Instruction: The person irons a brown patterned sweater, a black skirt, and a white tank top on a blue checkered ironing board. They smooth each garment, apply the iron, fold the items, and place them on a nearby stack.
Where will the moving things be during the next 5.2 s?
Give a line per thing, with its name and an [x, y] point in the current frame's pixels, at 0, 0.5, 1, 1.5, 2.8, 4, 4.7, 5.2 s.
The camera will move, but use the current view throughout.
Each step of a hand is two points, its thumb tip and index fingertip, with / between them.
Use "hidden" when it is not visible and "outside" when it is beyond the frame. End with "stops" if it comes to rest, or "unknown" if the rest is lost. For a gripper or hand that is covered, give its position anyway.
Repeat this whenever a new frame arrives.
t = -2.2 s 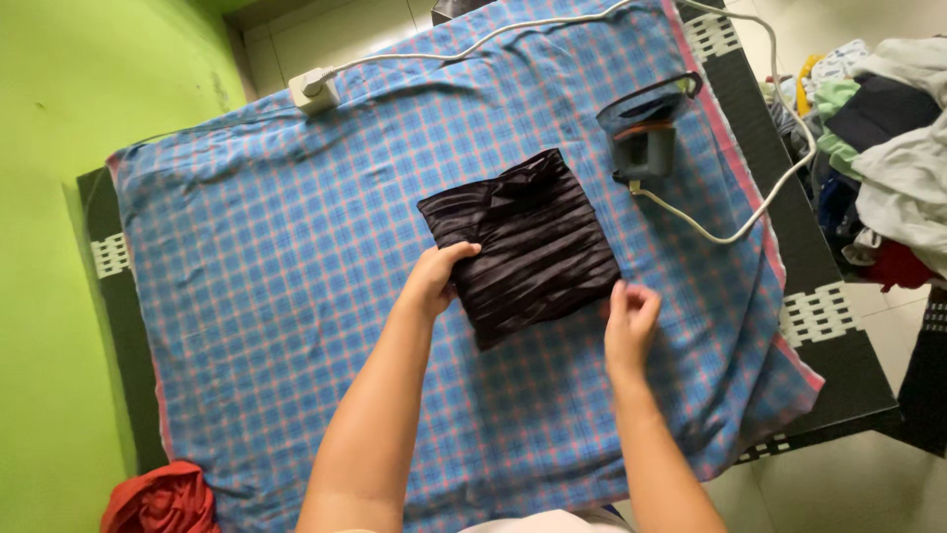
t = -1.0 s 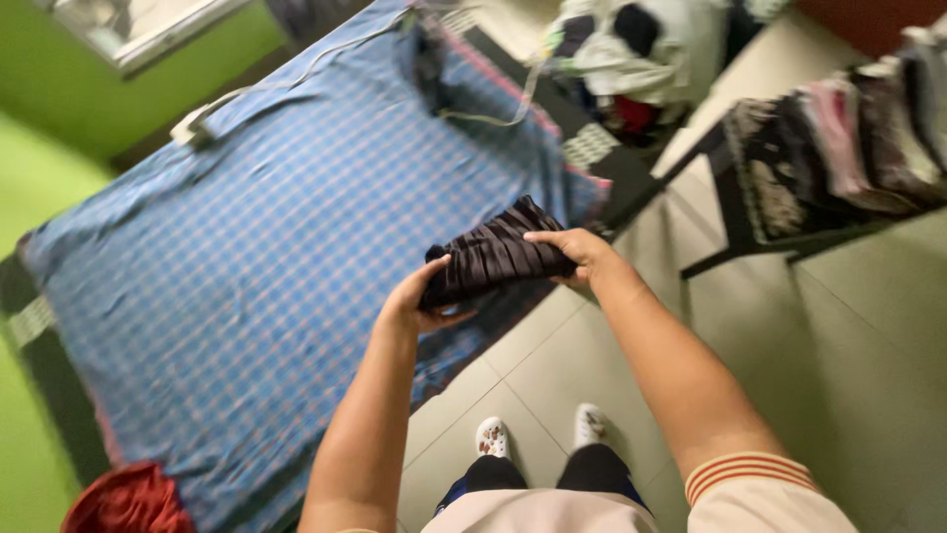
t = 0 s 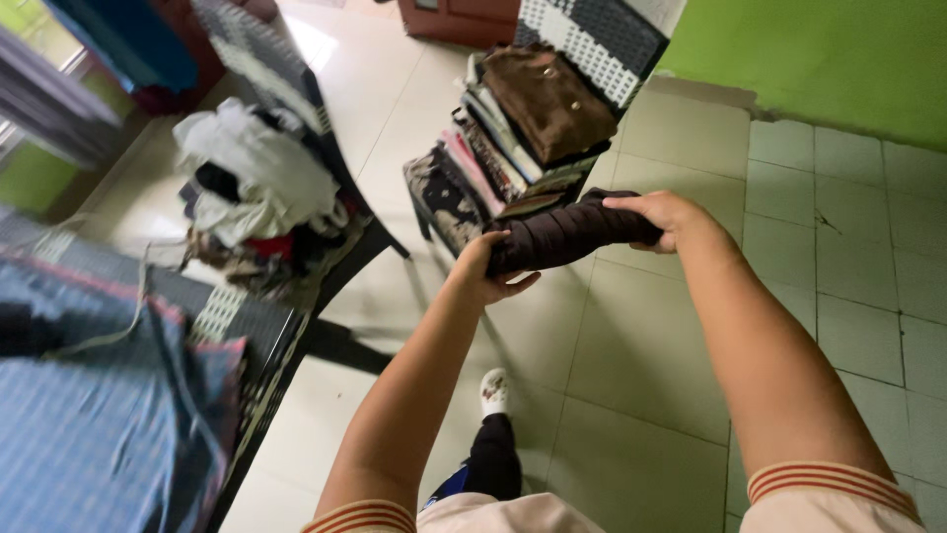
folded black pleated skirt: [570, 234] [556, 34] [552, 103] [575, 76] [612, 91] [555, 95] [557, 93] [610, 103]
left hand: [506, 233]/[513, 237] [518, 100]/[514, 96] [527, 153]/[521, 149] [555, 138]/[531, 120] [371, 182]/[352, 179] [549, 173]/[520, 181] [546, 168]/[528, 172] [477, 174]/[463, 176]
right hand: [609, 202]/[615, 206] [612, 58]/[615, 39] [606, 132]/[599, 105] [558, 115]/[560, 81] [408, 116]/[410, 81] [548, 127]/[557, 95] [550, 112]/[558, 82] [494, 107]/[495, 73]

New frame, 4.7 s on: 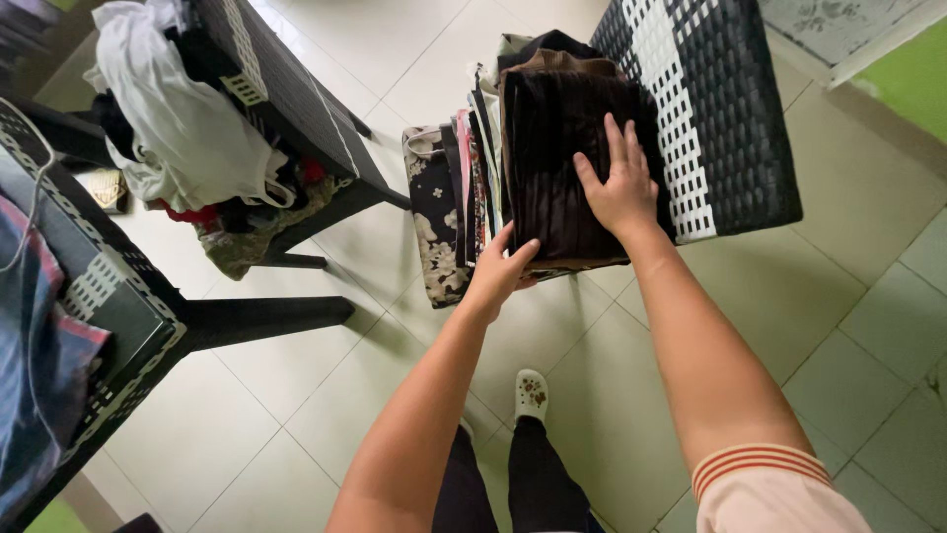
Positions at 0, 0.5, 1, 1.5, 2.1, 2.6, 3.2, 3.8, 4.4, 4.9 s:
folded black pleated skirt: [580, 166] [644, 227] stops
small black cloth: [112, 124] [112, 124] [112, 124] [112, 124] [155, 139] outside outside outside [7, 121] outside
bright white undershirt: [180, 107] [180, 107] [180, 107] [194, 94] [250, 94] [55, 154] outside stops
black tank top: hidden hidden hidden [303, 76] [303, 76] [303, 76] [303, 76] [295, 79] [271, 57] outside
off-white garment: [154, 181] [154, 181] [154, 181] [154, 181] [154, 181] [154, 181] [154, 181] [248, 167] [214, 121] outside
left hand: [534, 244]/[519, 223] [430, 228]/[418, 211] [147, 268]/[159, 257] [187, 203]/[199, 195] [208, 158]/[218, 170] outside outside [75, 170]/[92, 166] [89, 149]/[106, 145] outside
right hand: [576, 161]/[612, 114] [457, 177]/[480, 114] [221, 231]/[212, 185] [223, 148]/[209, 100] [232, 55]/[239, 49] outside outside [256, 135]/[274, 58] [145, 18]/outside outside

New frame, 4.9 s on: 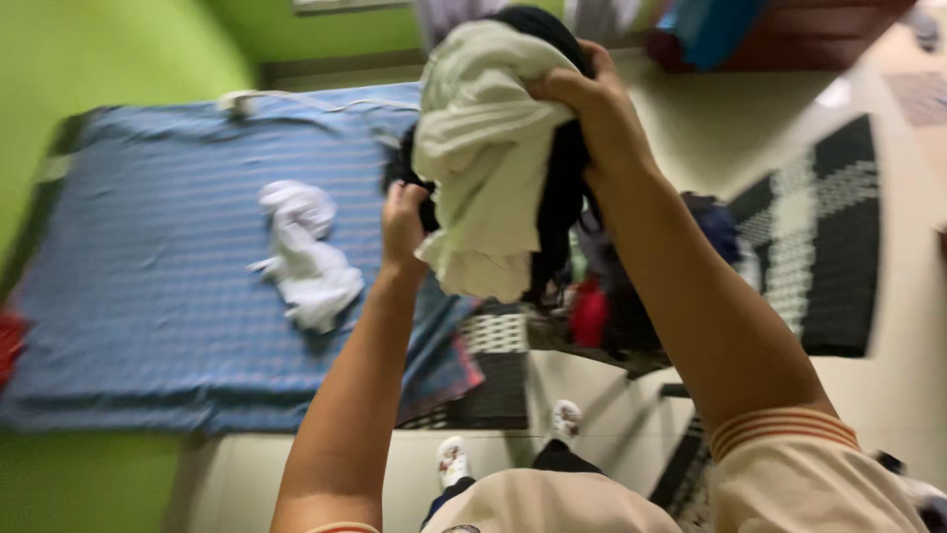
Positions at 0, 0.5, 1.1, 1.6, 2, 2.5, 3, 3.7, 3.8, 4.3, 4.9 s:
small black cloth: [414, 178] [123, 264] [526, 268] [560, 299] [582, 291] [603, 306] [609, 274] [714, 238] [724, 247] [895, 331] outside
black tank top: [559, 155] [261, 243] stops
off-white garment: [481, 170] [218, 319] stops
dark grey garment: hidden [636, 249] [636, 249] [636, 249] [640, 260] [708, 224] [673, 252] [691, 364] [679, 376] [810, 448] outside
left hand: [417, 192]/[424, 185] [117, 275]/[119, 268] [506, 282]/[510, 269] [575, 287]/[571, 285] [589, 274]/[592, 277] [603, 276]/[606, 284] [609, 242]/[624, 246] [722, 231]/[739, 249] [740, 241]/[757, 263] outside outside
right hand: [540, 88]/[553, 43] [204, 183]/[231, 145] [501, 261]/[520, 245] [639, 307]/[648, 307] [646, 324]/[661, 326] [767, 217]/[776, 213] [617, 314]/[641, 293] [818, 256]/[794, 258] [831, 265]/[813, 265] outside outside

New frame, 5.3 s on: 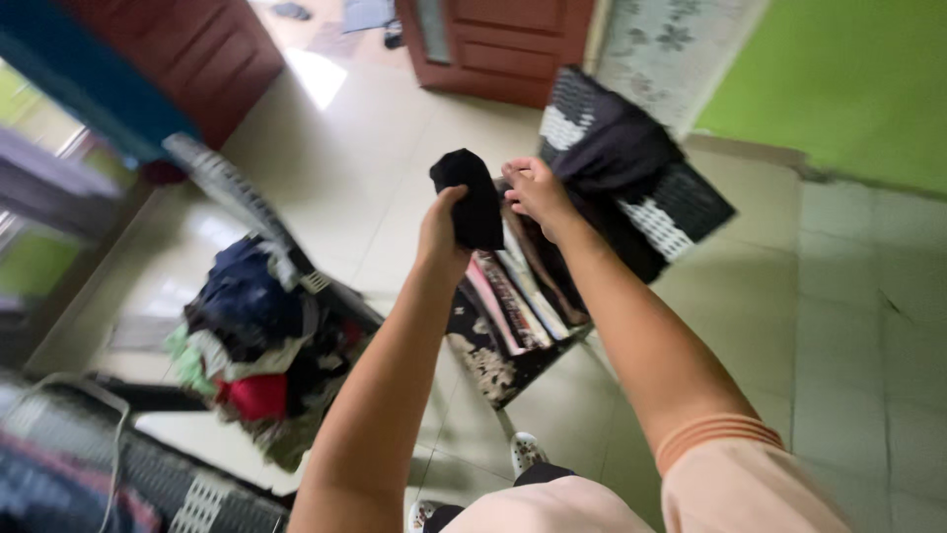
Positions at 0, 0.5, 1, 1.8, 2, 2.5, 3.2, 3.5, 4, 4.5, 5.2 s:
small black cloth: [469, 198] [369, 332] [340, 319] [306, 276] [306, 276] hidden hidden hidden hidden hidden hidden
left hand: [457, 185]/[473, 184] [269, 346]/[311, 334] [234, 394]/[261, 380] [208, 413]/[222, 402] outside outside outside outside outside outside outside
right hand: [503, 172]/[511, 168] [317, 361]/[334, 320] [297, 351]/[310, 313] [255, 335]/[243, 296] [107, 508]/[76, 478] outside outside outside outside outside outside

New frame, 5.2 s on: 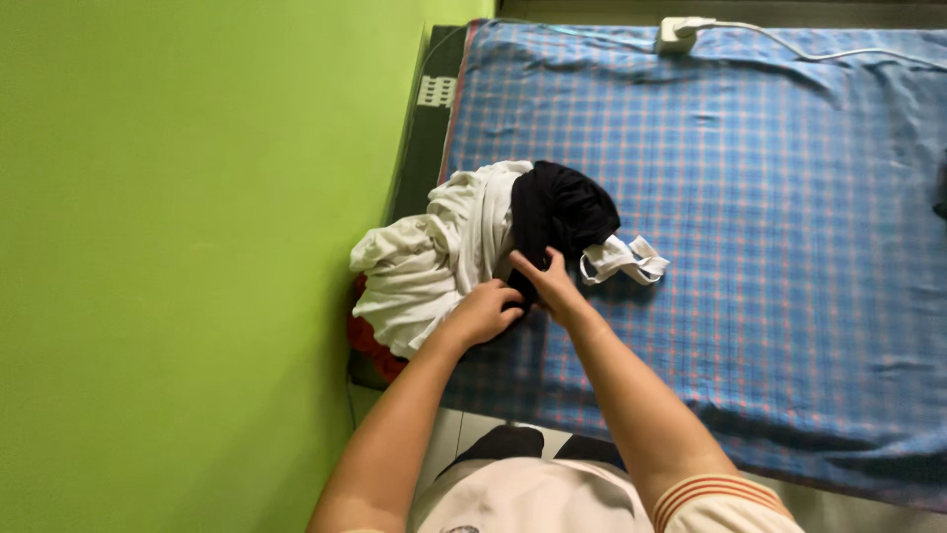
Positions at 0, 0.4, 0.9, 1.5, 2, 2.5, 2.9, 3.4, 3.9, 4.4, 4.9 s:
black tank top: [559, 215] [584, 228] [574, 245] [524, 218] [466, 226] stops
white tank top: [476, 219] [476, 226] [492, 234] [412, 123] outside outside outside [861, 169] [752, 280] stops
left hand: [516, 309]/[515, 297] [462, 266]/[445, 254] [478, 265]/[462, 250] outside outside outside outside [773, 135]/[756, 74] [639, 326]/[633, 304] [745, 267]/[729, 240] [749, 271]/[727, 240]
right hand: [520, 261]/[543, 251] [607, 214]/[605, 200] [564, 252]/[570, 242] [496, 253]/[491, 220] [579, 166]/[612, 87] outside outside outside [837, 347]/[839, 350] outside outside

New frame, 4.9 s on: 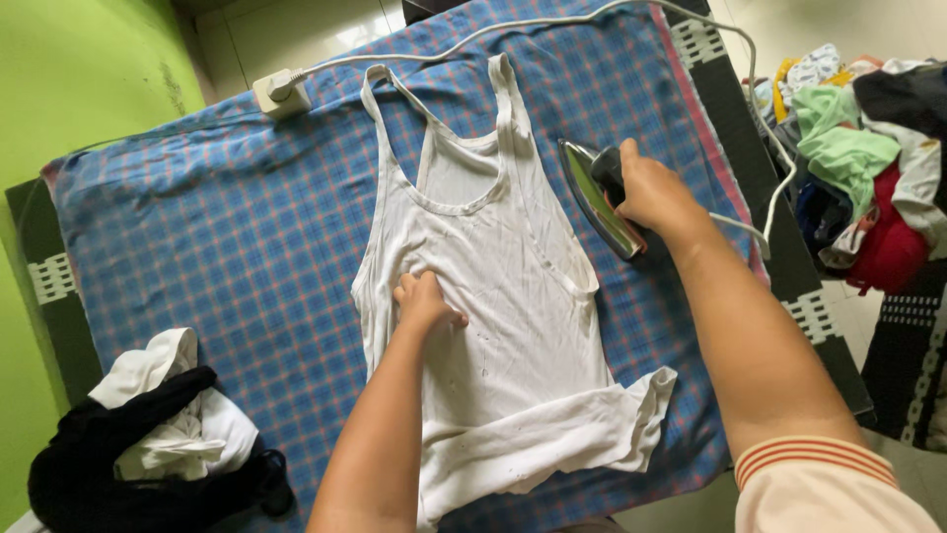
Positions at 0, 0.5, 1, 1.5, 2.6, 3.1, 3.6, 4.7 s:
white tank top: [488, 311] [491, 313] [494, 310] [483, 327] [485, 371] [401, 367] [354, 488] [329, 492]
clothes iron: [604, 195] [619, 151] [626, 99] [623, 104] [623, 104] [623, 104] [623, 104] hidden
left hand: [464, 323]/[435, 292] [465, 325]/[432, 285] [467, 327]/[437, 294] [369, 283]/[351, 274] [285, 300]/[280, 301] outside outside outside
right hand: [611, 207]/[629, 163] [619, 127]/[646, 119] [626, 149]/[651, 132] [557, 286]/[567, 282] [652, 272]/[656, 279] [881, 139]/[872, 151] outside [930, 216]/[916, 209]

